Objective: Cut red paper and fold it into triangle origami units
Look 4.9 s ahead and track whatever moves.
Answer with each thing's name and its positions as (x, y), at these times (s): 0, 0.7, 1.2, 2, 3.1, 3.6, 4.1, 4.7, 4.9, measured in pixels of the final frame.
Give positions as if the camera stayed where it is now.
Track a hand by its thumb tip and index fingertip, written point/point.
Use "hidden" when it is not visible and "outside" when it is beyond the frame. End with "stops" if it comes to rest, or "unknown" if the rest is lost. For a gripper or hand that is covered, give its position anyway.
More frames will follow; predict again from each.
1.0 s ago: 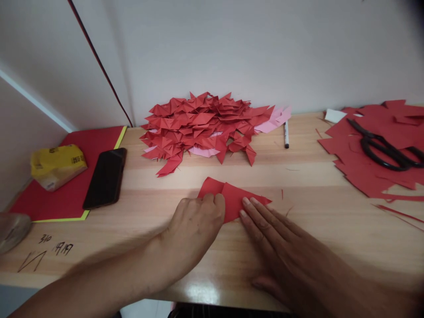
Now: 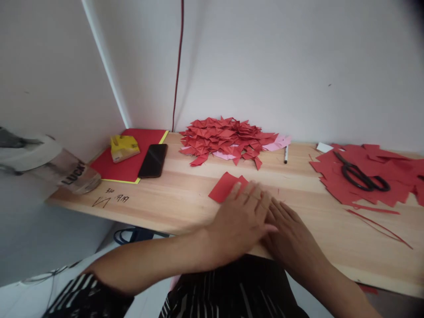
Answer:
red paper sheet: (233, 188) (232, 190) (228, 191) (249, 216) (252, 217) (250, 215) (250, 219) (248, 219) (247, 216)
left hand: (257, 209)/(255, 188) (234, 235)/(227, 203) (223, 226)/(220, 201) (222, 231)/(232, 224) (234, 240)/(242, 235) (236, 244)/(244, 236) (221, 231)/(235, 229) (224, 239)/(237, 229) (242, 246)/(237, 233)
right hand: (256, 223)/(256, 202) (255, 222)/(256, 200) (239, 183)/(229, 179) (284, 226)/(277, 227) (287, 225)/(273, 217) (261, 251)/(255, 230) (284, 232)/(270, 216) (279, 225)/(264, 219) (277, 226)/(263, 222)

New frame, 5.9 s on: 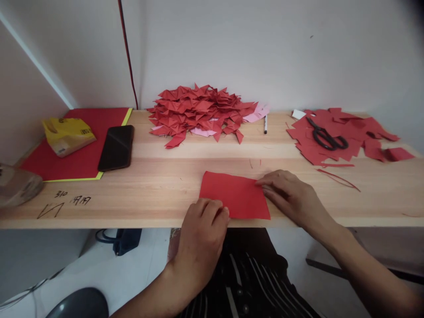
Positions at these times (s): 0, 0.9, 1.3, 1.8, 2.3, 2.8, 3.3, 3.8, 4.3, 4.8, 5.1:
red paper sheet: (235, 195) (225, 188) (226, 189) (225, 189) (229, 184) (228, 184) (224, 190) (216, 189) (223, 188) (222, 192) (220, 197)
left hand: (222, 218)/(231, 215) (217, 206)/(218, 219) (215, 206)/(217, 220) (212, 208)/(233, 192) (227, 213)/(235, 197) (220, 213)/(234, 196) (202, 232)/(222, 214) (210, 235)/(220, 214) (209, 236)/(219, 213) (207, 235)/(218, 214) (254, 249)/(252, 211)
right hand: (265, 187)/(258, 186) (256, 181)/(260, 188) (253, 181)/(260, 188) (255, 180)/(259, 186) (253, 205)/(243, 189) (242, 224)/(232, 198) (242, 223)/(232, 201) (220, 214)/(212, 190) (219, 230)/(213, 199) (246, 219)/(245, 191) (251, 232)/(247, 203)

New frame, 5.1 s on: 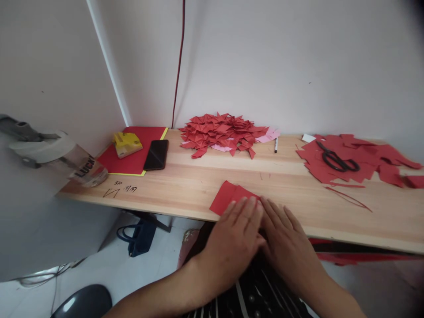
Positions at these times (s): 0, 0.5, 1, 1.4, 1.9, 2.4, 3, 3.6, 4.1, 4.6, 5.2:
red paper sheet: (233, 197) (234, 196) (236, 197) (237, 197) (239, 199) (235, 207) (238, 184) (230, 149) (225, 142) (218, 141) (217, 139)
black scissors: (335, 159) (335, 159) (335, 159) (335, 159) (335, 159) (335, 159) (335, 159) (342, 153) (349, 147) (293, 144) (250, 152)
left hand: (260, 239)/(259, 208) (264, 252)/(251, 208) (243, 242)/(243, 211) (239, 237)/(242, 211) (229, 229)/(234, 206) (217, 231)/(227, 215) (239, 192)/(240, 199) (231, 155)/(229, 156) (225, 150)/(226, 149) (223, 148)/(219, 147) (235, 155)/(230, 155)
right hand: (259, 231)/(256, 206) (256, 229)/(258, 206) (242, 243)/(241, 214) (250, 242)/(247, 214) (268, 246)/(263, 223) (263, 237)/(246, 224) (286, 222)/(278, 202) unknown

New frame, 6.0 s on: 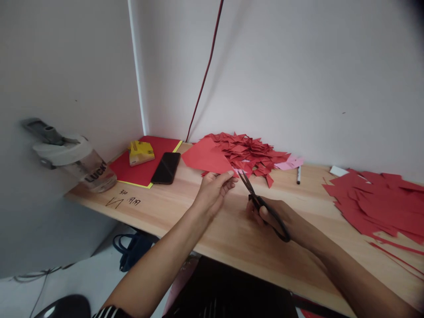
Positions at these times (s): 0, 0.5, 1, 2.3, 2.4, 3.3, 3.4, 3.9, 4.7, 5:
red paper sheet: (209, 157) (210, 159) (212, 161) (213, 163) (213, 163) (217, 166) (218, 166) (218, 166) (220, 167) (222, 166)
left hand: (235, 172)/(230, 173) (239, 174)/(235, 175) (240, 175)/(237, 178) (240, 176)/(238, 180) (240, 176)/(238, 180) (246, 181)/(244, 186) (246, 181)/(243, 185) (248, 184)/(245, 187) (249, 185)/(248, 189) (245, 177)/(243, 182)
right hand: (258, 210)/(254, 217) (250, 209)/(251, 217) (249, 208)/(250, 217) (250, 208)/(258, 218) (250, 209)/(260, 219) (251, 205)/(261, 218) stops

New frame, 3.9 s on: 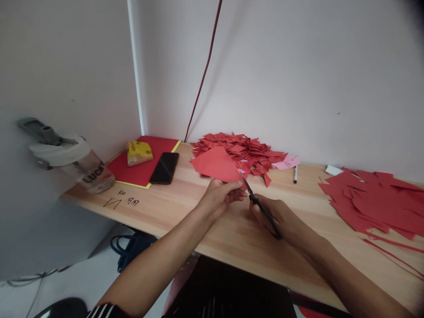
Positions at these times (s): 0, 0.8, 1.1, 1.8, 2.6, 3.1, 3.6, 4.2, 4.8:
red paper sheet: (217, 165) (219, 166) (221, 166) (220, 167) (225, 168) (224, 168) (225, 168) (226, 170) (227, 171)
left hand: (246, 183)/(243, 187) (247, 184)/(246, 188) (243, 177)/(242, 181) (236, 172)/(233, 177) (243, 175)/(242, 185) (242, 176)/(241, 184) (242, 176)/(241, 183) (245, 178)/(243, 185) (246, 180)/(246, 188)

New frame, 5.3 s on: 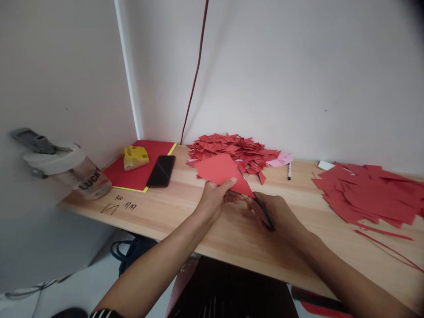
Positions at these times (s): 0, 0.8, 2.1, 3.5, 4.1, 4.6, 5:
red paper sheet: (222, 171) (222, 172) (224, 174) (248, 190) (249, 180) (224, 160) (226, 165)
black scissors: (257, 200) (257, 199) (257, 197) (278, 178) (287, 176) (271, 185) (260, 192)
left hand: (238, 179)/(240, 186) (240, 181)/(239, 190) (241, 183)/(240, 193) (247, 186)/(246, 190) (259, 186)/(255, 184) (230, 163)/(227, 167) (231, 170)/(234, 173)
right hand: (249, 203)/(251, 213) (248, 197)/(259, 215) (250, 200)/(252, 212) (258, 187)/(268, 185) (265, 181)/(272, 183) unknown

